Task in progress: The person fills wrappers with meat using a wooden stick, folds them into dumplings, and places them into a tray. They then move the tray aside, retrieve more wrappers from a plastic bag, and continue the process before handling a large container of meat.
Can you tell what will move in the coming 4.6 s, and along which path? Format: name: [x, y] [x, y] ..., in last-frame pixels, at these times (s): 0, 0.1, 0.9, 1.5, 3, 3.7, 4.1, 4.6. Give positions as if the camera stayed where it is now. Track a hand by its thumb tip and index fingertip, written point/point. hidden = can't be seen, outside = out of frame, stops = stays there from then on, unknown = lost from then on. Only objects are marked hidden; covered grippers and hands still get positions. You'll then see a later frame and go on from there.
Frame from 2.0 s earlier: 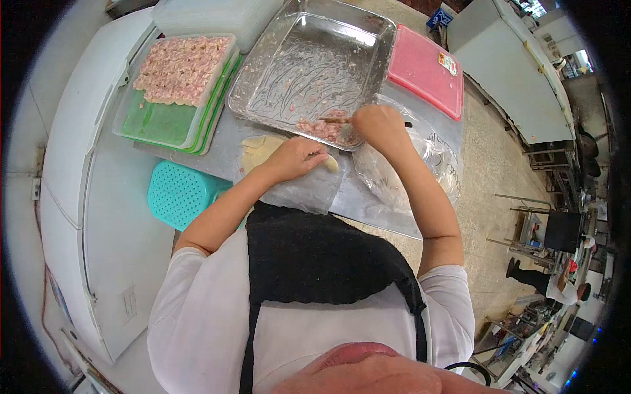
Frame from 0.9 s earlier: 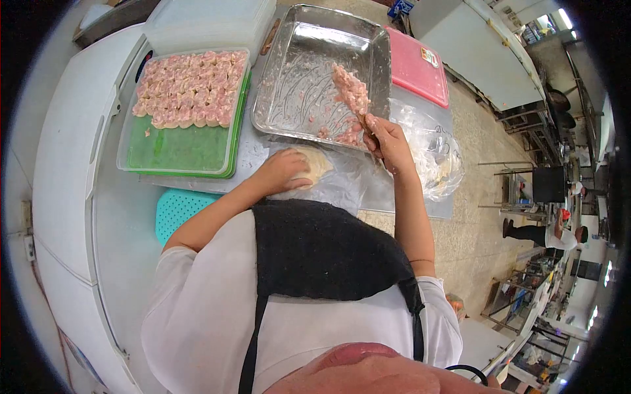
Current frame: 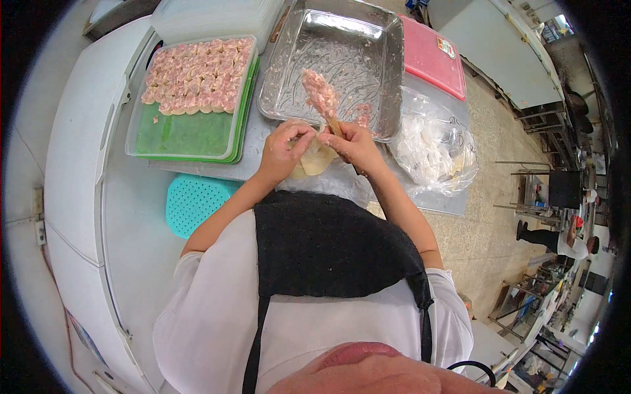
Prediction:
wooden spreading stick: [335, 128] [334, 126] [346, 96] [354, 98] [370, 114] [324, 104] [370, 99] [360, 104]
dumpling wrapper with meat filling: [314, 143] [311, 142] [317, 89] [319, 85] [337, 95] [287, 77] [290, 68] [308, 89]
left hand: [310, 133]/[310, 130] [309, 132]/[309, 129] [294, 68]/[316, 68] [290, 55]/[317, 62] [355, 114]/[359, 96] [305, 97]/[313, 77] [305, 86]/[301, 71] [327, 106]/[322, 85]
right hand: [323, 134]/[323, 137] [322, 132]/[322, 136] [354, 102]/[343, 100] [375, 115]/[375, 104] [387, 120]/[376, 109] [340, 119]/[338, 102] [365, 102]/[364, 89] [383, 113]/[375, 100]

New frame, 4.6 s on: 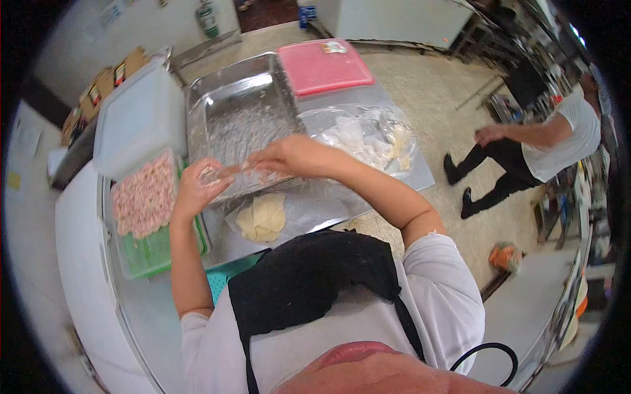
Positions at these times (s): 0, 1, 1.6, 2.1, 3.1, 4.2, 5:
wooden spreading stick: [243, 166] [249, 173] [249, 198] [235, 204] [302, 151] [297, 152] [256, 182]
dumpling wrapper with meat filling: [209, 176] [127, 245] [130, 237] [129, 237] hidden hidden hidden
left hand: [229, 180]/[217, 166] [133, 248]/[119, 238] [135, 241]/[115, 225] [134, 248]/[112, 231] [253, 195]/[247, 175] [227, 197]/[233, 188] [253, 213]/[258, 202]
right hand: [262, 162]/[255, 154] [260, 182]/[257, 176] [256, 211]/[254, 204] [240, 215]/[241, 207] [314, 160]/[315, 159] [308, 142]/[312, 142] [264, 180]/[269, 180]

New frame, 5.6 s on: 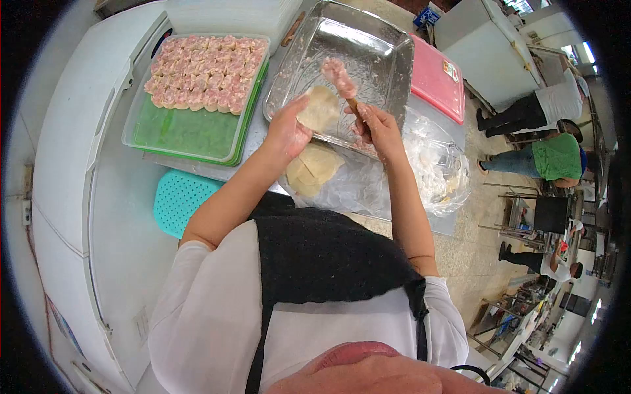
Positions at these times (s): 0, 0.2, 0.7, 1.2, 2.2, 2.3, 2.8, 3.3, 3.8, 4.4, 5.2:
wooden spreading stick: [354, 106] [350, 115] [359, 126] [383, 127] [345, 134] [337, 126] [256, 142] [327, 168] [336, 166] [357, 161] [408, 158]
dumpling wrapper with meat filling: [317, 108] [327, 94] [328, 106] [346, 111] [312, 113] [293, 112] [221, 124] [139, 105] [147, 103] [148, 98] [148, 98]
left hand: [306, 95]/[318, 87] [294, 73]/[323, 71] [296, 78]/[325, 83] [364, 126]/[369, 98] [327, 131]/[330, 105] [310, 131]/[307, 109] [234, 148]/[232, 126] [139, 113]/[131, 94] [147, 112]/[143, 88] [146, 107]/[140, 86] [336, 162]/[336, 156]
right hand: [360, 104]/[346, 108] [357, 124]/[353, 116] [378, 139]/[377, 125] [405, 141]/[393, 139] [367, 144]/[363, 130] [360, 144]/[355, 128] [271, 162]/[273, 148] [326, 184]/[323, 173] [335, 186]/[335, 173] [355, 185]/[360, 170] [418, 175]/[414, 171]

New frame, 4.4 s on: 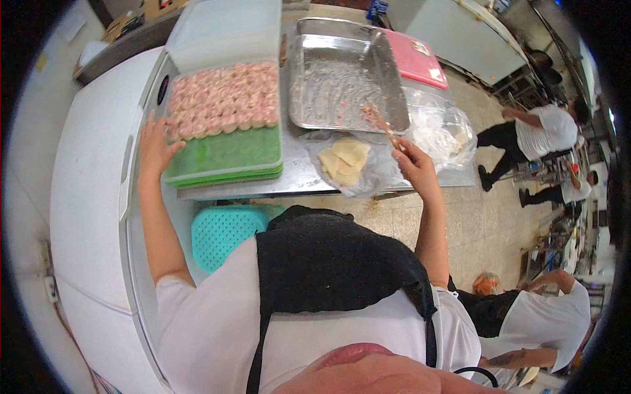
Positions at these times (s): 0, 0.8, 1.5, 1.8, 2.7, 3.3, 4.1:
wooden spreading stick: [388, 132] [421, 124] [393, 112] [395, 119] [401, 102] [363, 139] [394, 111]
dumpling wrapper with meat filling: hidden hidden [368, 141] [366, 141] [363, 140] [319, 121] [301, 83]
left hand: [177, 140]/[167, 120] [365, 147]/[363, 142] [364, 138]/[361, 135] [362, 140]/[359, 137] [359, 134]/[357, 135] [311, 111]/[312, 106] [296, 78]/[292, 74]
right hand: [395, 150]/[393, 140] [434, 134]/[428, 134] [399, 115]/[399, 116] [404, 112]/[406, 113] [415, 102]/[420, 105] [373, 148]/[374, 143] [402, 105]/[408, 105]

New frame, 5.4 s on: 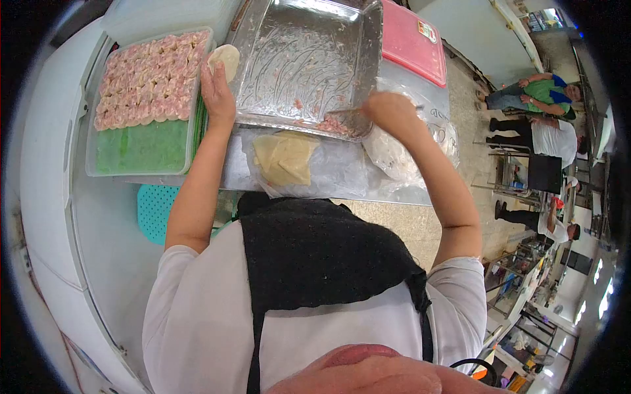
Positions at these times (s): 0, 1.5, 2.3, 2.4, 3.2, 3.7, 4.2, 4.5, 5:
wooden spreading stick: [357, 109] [321, 97] [318, 113] [305, 119] [266, 107] [333, 107] [332, 130] [289, 146] [301, 153]
dumpling wrapper with meat filling: [225, 63] [271, 82] [201, 74] [199, 75] [237, 101] [286, 106] [286, 123] [250, 127] [149, 137]
left hand: [218, 60]/[212, 51] [234, 63]/[272, 57] [217, 78]/[196, 46] [218, 81]/[194, 46] [255, 121]/[254, 92] [308, 123]/[299, 106] [323, 141]/[311, 120] [277, 152]/[265, 126] [149, 149]/[137, 120]
right hand: [368, 108]/[376, 110] [343, 107]/[338, 93] [327, 111]/[337, 112] [315, 117]/[324, 120] [297, 110]/[292, 105] [356, 118]/[350, 107] [362, 143]/[351, 128] [324, 152]/[319, 136] [316, 177]/[311, 165]

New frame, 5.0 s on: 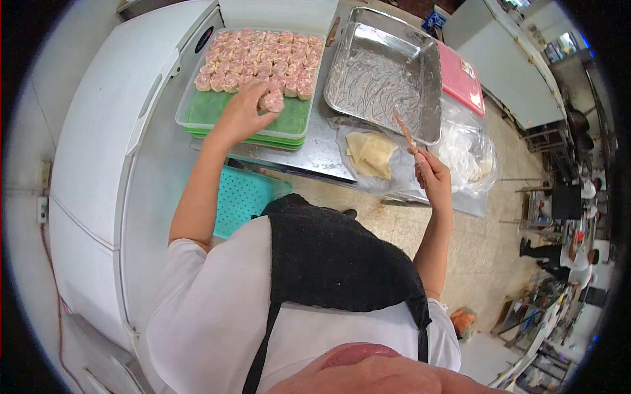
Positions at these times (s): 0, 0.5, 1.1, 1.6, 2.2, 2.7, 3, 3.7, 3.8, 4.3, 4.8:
wooden spreading stick: [407, 135] [420, 174] [407, 154] [415, 135] [420, 129] [391, 128] [396, 154] stops
dumpling wrapper with meat filling: [271, 100] [305, 102] stops
left hand: [273, 108]/[272, 79] [307, 109]/[309, 69] [261, 92]/[265, 53] [277, 97]/[290, 63] [358, 140]/[367, 129] [389, 163]/[395, 156] [372, 135]/[372, 124] [334, 108]/[319, 97] [336, 107]/[323, 95] [335, 98]/[324, 97] [354, 80]/[345, 69]
right hand: [418, 153]/[410, 147] [423, 191]/[419, 184] [409, 168]/[402, 163] [418, 156]/[420, 142] [446, 130]/[443, 128] [425, 124]/[424, 125] [437, 151]/[432, 146] [440, 139]/[454, 130] [437, 136]/[447, 130] [433, 136]/[435, 129] [438, 135]/[434, 125]

